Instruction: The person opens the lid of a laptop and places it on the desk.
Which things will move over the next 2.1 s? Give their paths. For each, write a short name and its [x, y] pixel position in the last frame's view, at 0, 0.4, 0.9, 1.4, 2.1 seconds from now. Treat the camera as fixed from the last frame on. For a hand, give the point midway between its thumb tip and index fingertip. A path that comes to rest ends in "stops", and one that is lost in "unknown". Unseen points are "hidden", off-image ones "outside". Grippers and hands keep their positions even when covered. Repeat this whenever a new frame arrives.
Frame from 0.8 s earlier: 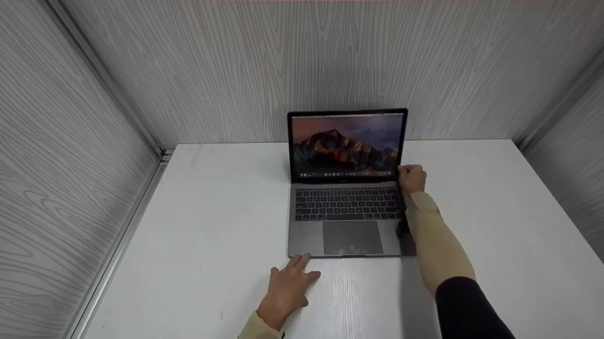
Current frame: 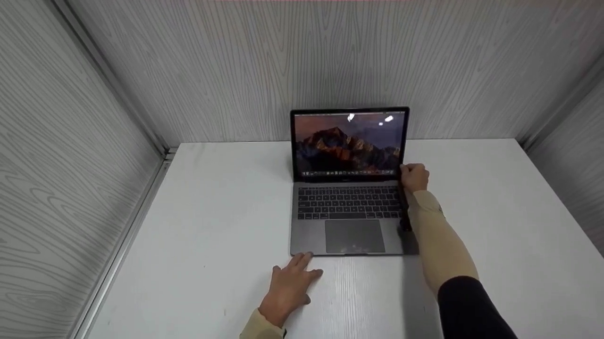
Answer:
right hand: [398, 164] [400, 174] [398, 190] [402, 214] [409, 237]

